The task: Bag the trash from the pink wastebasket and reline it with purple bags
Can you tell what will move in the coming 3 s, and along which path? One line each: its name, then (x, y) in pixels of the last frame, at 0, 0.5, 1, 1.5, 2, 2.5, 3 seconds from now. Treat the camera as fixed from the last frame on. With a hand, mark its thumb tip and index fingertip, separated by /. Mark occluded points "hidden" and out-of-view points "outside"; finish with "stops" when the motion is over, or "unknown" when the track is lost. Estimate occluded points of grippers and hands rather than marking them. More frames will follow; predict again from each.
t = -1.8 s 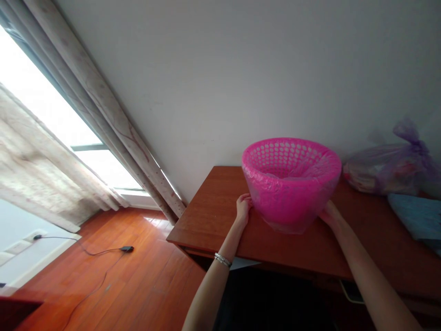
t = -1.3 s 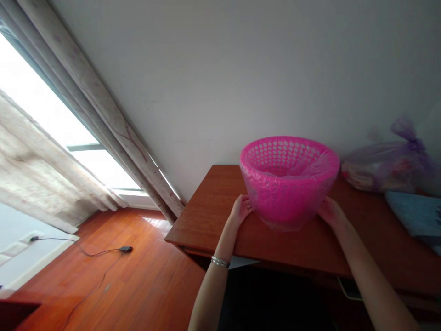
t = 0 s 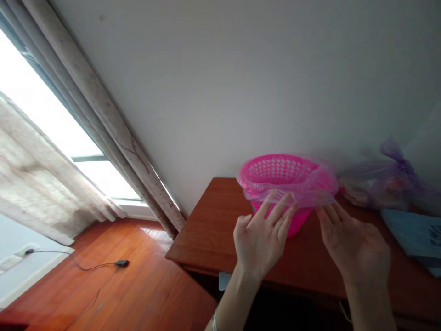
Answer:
empty purple plastic bag: (291, 188) (301, 187) (289, 181) (289, 176) (285, 176) (281, 173) (289, 154)
left hand: (255, 214)/(277, 195) (279, 192)/(275, 177) (253, 166)/(254, 169) (232, 161)/(236, 163) (234, 158)/(233, 161) (240, 160)/(243, 149) (238, 131)/(235, 130)
right hand: (352, 216)/(332, 196) (326, 189)/(327, 170) (329, 165)/(327, 168) (341, 167)/(336, 170) (345, 176)/(341, 180) unknown

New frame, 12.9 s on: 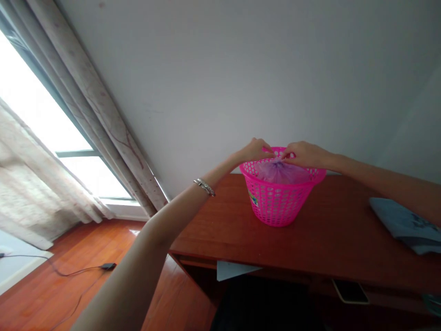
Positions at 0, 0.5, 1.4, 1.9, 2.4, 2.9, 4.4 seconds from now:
right hand: (283, 160)/(283, 161) (282, 167)/(286, 168) (280, 161)/(275, 163) (281, 157)/(276, 161) (281, 159)/(282, 161) (293, 152)/(291, 152) (305, 151)/(299, 149)

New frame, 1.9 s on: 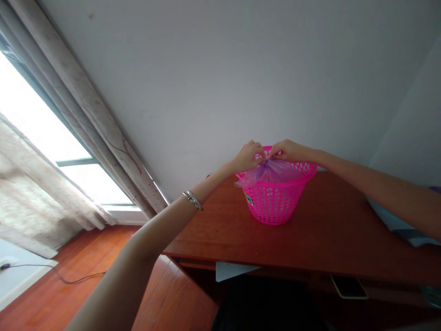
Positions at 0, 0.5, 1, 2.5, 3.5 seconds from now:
purple bag filled with trash: (271, 173) (272, 173) (273, 169) (273, 164) (274, 154)
left hand: (264, 159)/(265, 161) (260, 156)/(261, 159) (262, 155)/(262, 148) (240, 145)/(244, 144) (252, 134)/(257, 133)
right hand: (273, 157)/(269, 160) (273, 159)/(273, 160) (284, 151)/(283, 152) (296, 150)/(290, 147) (286, 154)/(277, 142)

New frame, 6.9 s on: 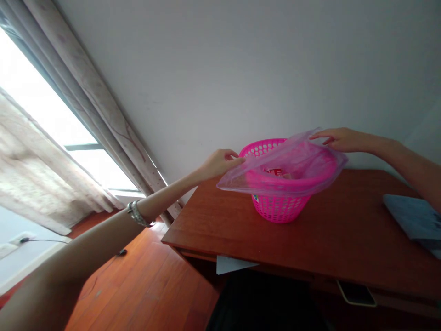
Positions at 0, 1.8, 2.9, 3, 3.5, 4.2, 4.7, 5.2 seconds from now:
purple bag filled with trash: (286, 169) (287, 175) (287, 181) (288, 181) (289, 186) (289, 191) stops
left hand: (243, 158)/(238, 161) (238, 172)/(241, 184) (239, 199)/(237, 197) (239, 200)/(238, 199) (234, 210)/(236, 208) (247, 219)/(248, 222) (258, 221)/(258, 222) (251, 220)/(258, 210)

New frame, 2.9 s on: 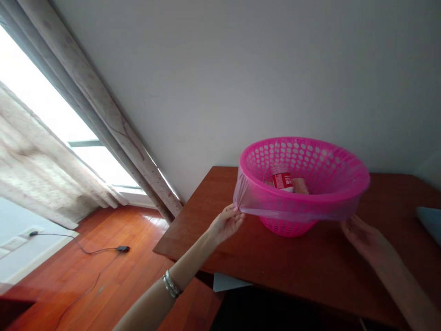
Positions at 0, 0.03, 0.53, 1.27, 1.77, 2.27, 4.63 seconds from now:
purple bag filled with trash: (299, 188) (299, 189) (301, 194) (300, 199) (299, 200) (300, 203) (299, 196)
left hand: (240, 208)/(238, 207) (240, 210)/(238, 208) (234, 223)/(237, 218) (249, 234)/(250, 237) (262, 240)/(262, 240) (253, 241)/(263, 226) (235, 211)/(237, 213)
right hand: (348, 217)/(350, 210) (347, 219)/(349, 211) (352, 227)/(352, 218) (340, 256)/(339, 248) (322, 249)/(323, 237) (326, 285)/(315, 257) (343, 219)/(340, 215)

